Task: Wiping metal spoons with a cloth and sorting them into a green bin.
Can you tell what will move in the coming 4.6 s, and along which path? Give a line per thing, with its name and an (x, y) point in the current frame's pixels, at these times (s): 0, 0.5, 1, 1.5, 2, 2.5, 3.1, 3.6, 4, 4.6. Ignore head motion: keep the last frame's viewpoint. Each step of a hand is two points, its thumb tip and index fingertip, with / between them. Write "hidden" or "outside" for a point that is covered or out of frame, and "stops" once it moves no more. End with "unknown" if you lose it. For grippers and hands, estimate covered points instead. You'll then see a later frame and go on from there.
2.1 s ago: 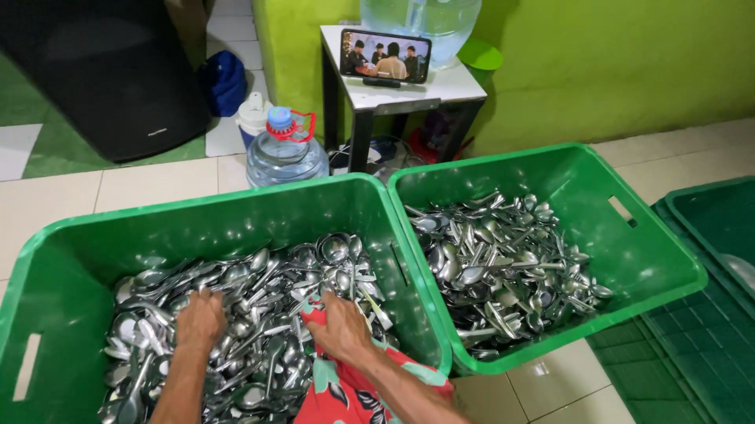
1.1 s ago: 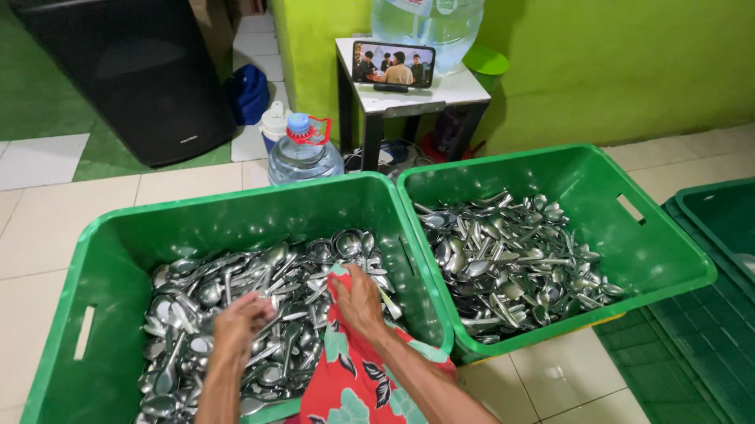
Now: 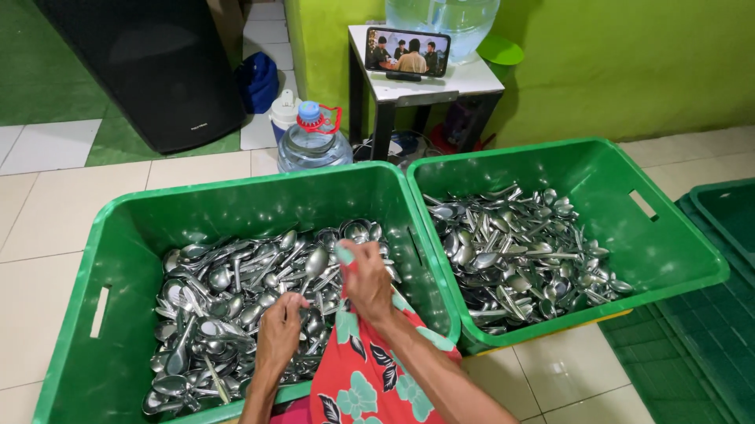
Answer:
red floral cloth: (372, 371) (369, 370) (373, 366) (372, 371) (368, 369) (369, 368) (364, 354) stops
small bunch of metal spoons: (311, 271) (318, 279) (313, 302) (306, 268) (319, 277) (323, 286) (322, 262) (319, 261) (337, 270) (344, 267)
left hand: (298, 297)/(309, 308) (302, 301)/(313, 311) (292, 299)/(300, 297) (297, 300)/(299, 300) (307, 301)/(316, 310) (311, 308)/(318, 320) (319, 291)/(334, 299) (320, 287)/(335, 306) (334, 300)/(340, 318) (334, 313)/(334, 318)
right hand: (348, 259)/(346, 241) (354, 264)/(346, 241) (358, 264)/(353, 246) (343, 280)/(332, 257) (346, 263)/(340, 251) (345, 264)/(345, 257) (364, 245)/(328, 258) (347, 266)/(333, 273) (344, 270)/(339, 275) (354, 264)/(345, 261)

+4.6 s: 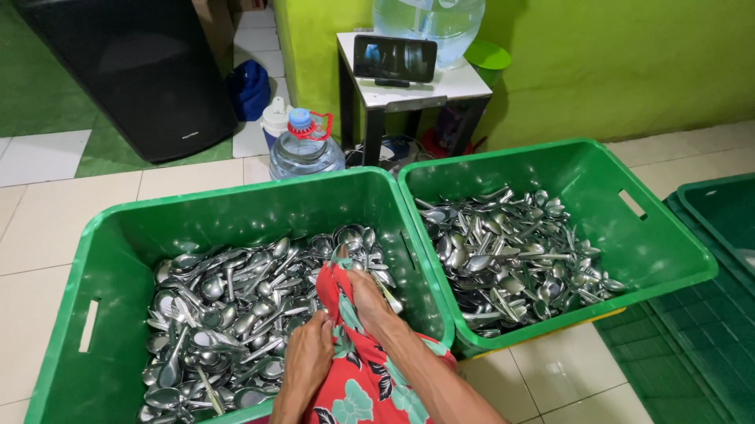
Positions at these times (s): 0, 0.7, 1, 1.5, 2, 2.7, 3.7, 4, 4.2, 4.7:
small bunch of metal spoons: (336, 277) (330, 279) (322, 269) (303, 298) (283, 306) (210, 296) (254, 310) (250, 310) (246, 311) (239, 310)
left hand: (326, 324)/(327, 328) (319, 324)/(313, 327) (301, 304)/(285, 292) (299, 292)/(301, 279) (277, 299)/(284, 294) (202, 295)/(206, 291) (239, 308)/(250, 297) (231, 307)/(241, 296) (228, 307)/(239, 298) (225, 307)/(235, 297)
right hand: (346, 273)/(337, 270) (341, 275)/(334, 284) (334, 279)/(319, 286) (310, 305)/(309, 313) (305, 313)/(316, 321) (333, 292)/(336, 302) (298, 312)/(295, 303) (299, 311)/(298, 303) stops

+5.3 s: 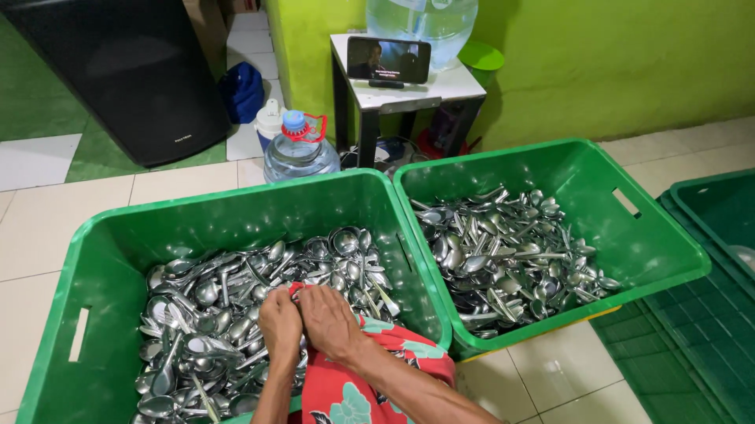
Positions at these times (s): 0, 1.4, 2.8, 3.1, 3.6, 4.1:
red floral cloth: (356, 379) (357, 374) (350, 364) (350, 363) (353, 364) (357, 370)
small bunch of metal spoons: (293, 302) (309, 298) (313, 293) (318, 274) (329, 281) (306, 278)
left hand: (283, 285)/(296, 302) (293, 312)/(309, 312) (308, 311)/(310, 306) (308, 317)/(306, 284) (304, 302)/(302, 287) (293, 284)/(281, 268)
right hand: (306, 305)/(307, 298) (332, 278)/(327, 271) (330, 278)/(329, 288) (329, 272)/(323, 272) (336, 271)/(332, 277) (313, 280)/(307, 290)

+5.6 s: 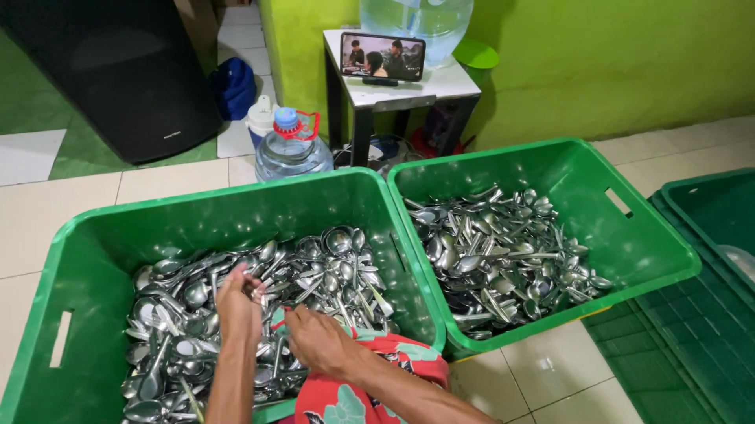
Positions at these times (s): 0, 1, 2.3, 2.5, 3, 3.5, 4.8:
small bunch of metal spoons: (249, 286) (270, 275) (286, 306) (295, 282) (281, 299) (259, 289) (297, 298)
left hand: (242, 274)/(247, 263) (263, 295)/(275, 314) (279, 312)/(278, 294) (301, 314)/(298, 304) (275, 280)/(294, 277) (255, 267)/(264, 268) (287, 319)/(299, 319)
right hand: (292, 337)/(293, 322) (321, 286)/(311, 273) (299, 307)/(291, 305) (303, 293)/(302, 297) (290, 317)/(279, 315) (299, 317)/(279, 299) (320, 291)/(309, 273)

